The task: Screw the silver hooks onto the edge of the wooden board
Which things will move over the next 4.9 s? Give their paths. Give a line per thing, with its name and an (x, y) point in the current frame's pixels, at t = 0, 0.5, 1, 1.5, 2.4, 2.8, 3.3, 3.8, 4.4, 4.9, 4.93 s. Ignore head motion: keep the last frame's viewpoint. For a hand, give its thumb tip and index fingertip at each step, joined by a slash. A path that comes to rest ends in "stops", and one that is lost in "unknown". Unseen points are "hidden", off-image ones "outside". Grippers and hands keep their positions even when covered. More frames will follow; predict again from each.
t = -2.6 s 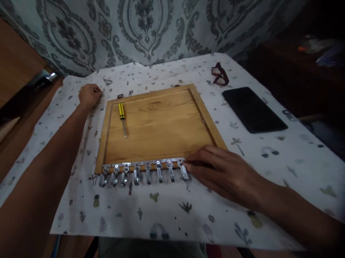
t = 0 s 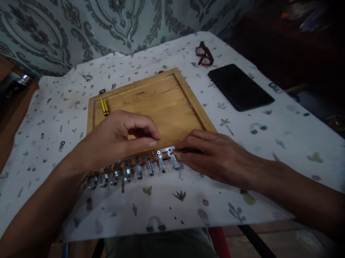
left hand: (158, 141)/(158, 144) (168, 148)/(166, 153) (169, 147)/(168, 152) (171, 148)/(169, 153) (174, 157)/(167, 150) (181, 174)/(167, 150) (181, 169)/(166, 153) (180, 168)/(165, 157) (179, 168)/(164, 159) (181, 169)/(163, 162) (181, 170)/(163, 162)
right hand: (182, 156)/(178, 158) (183, 155)/(178, 157) (182, 154)/(177, 156) (182, 154)/(178, 156) (182, 156)/(177, 157) (181, 158)/(176, 157) (181, 158)/(175, 158) (181, 160)/(175, 157) (182, 159)/(170, 155) stops

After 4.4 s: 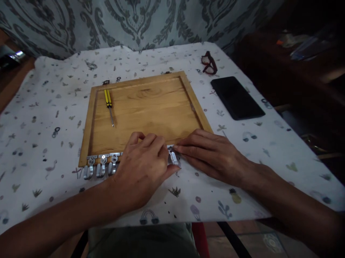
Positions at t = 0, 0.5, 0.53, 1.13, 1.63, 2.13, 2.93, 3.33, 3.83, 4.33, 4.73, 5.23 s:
yellow and black screwdriver: (109, 105) (109, 105) (109, 105) (109, 105) (113, 101) (198, 95) (197, 110) (197, 111) (198, 114) (198, 118) (197, 122) (193, 122)
right hand: (182, 156)/(171, 152) (184, 153)/(172, 151) (184, 152)/(172, 150) (123, 105)/(125, 103) (101, 89)/(106, 85) (201, 78)/(206, 80) (191, 107)/(208, 110) (192, 109)/(206, 109) (192, 116)/(207, 108) (184, 128)/(202, 112) (177, 131)/(180, 121) (195, 121)/(177, 110)

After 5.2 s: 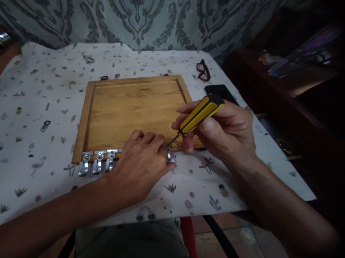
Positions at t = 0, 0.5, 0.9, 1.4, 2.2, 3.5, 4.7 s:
yellow and black screwdriver: (196, 120) (199, 119) (202, 121) (202, 122) (201, 124) stops
right hand: (200, 118)/(182, 108) (210, 117)/(195, 93) (208, 120)/(211, 110) (211, 118)/(215, 101) (219, 115)/(229, 95) (222, 120)/(219, 106) (216, 118)/(207, 96)

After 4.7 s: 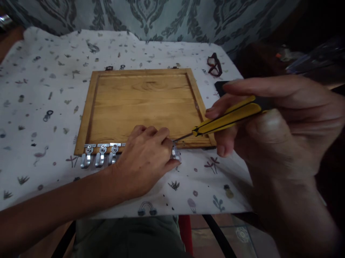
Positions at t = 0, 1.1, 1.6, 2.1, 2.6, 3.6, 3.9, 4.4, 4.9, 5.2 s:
yellow and black screwdriver: (222, 121) (260, 118) (202, 149) (201, 149) (201, 149) (201, 148) (201, 148) (201, 147) (205, 143) (272, 117)
left hand: (178, 160)/(164, 150) (177, 159)/(164, 148) (177, 158)/(165, 148) (178, 161)/(164, 148) (157, 138)/(168, 145) (176, 160)/(165, 146) (179, 157)/(166, 145) (179, 157)/(168, 146) (177, 158)/(167, 146) (176, 159)/(166, 148)
right hand: (247, 110)/(234, 84) (262, 116)/(218, 92) (175, 158)/(171, 139) (175, 156)/(170, 142) (175, 158)/(170, 143) (177, 158)/(173, 144) (177, 157)/(172, 144) (177, 156)/(173, 145) (183, 146)/(175, 130) unknown

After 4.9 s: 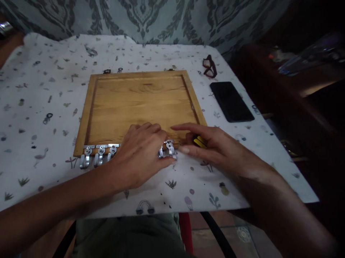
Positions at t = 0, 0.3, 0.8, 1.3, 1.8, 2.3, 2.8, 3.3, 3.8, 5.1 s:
yellow and black screwdriver: (199, 142) (254, 116) (194, 125) (193, 128) (192, 130) (198, 120) (199, 131) (189, 130) hidden (173, 119)
right hand: (179, 146)/(171, 131) (293, 30)/(241, 83) unknown

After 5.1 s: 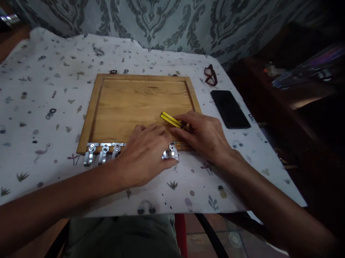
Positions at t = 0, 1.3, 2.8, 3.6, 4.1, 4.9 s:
yellow and black screwdriver: (176, 123) (176, 131) (176, 131) (176, 131) (174, 130) (164, 103)
left hand: (174, 159)/(166, 147) (175, 158)/(172, 146) (173, 160)/(165, 150) (161, 134)/(158, 133) (152, 121)/(153, 125) (163, 84)/(156, 86)
right hand: (171, 127)/(171, 122) (177, 166)/(182, 130) (178, 161)/(178, 136) (176, 162)/(177, 138) (176, 162)/(177, 135) (176, 161)/(178, 135)

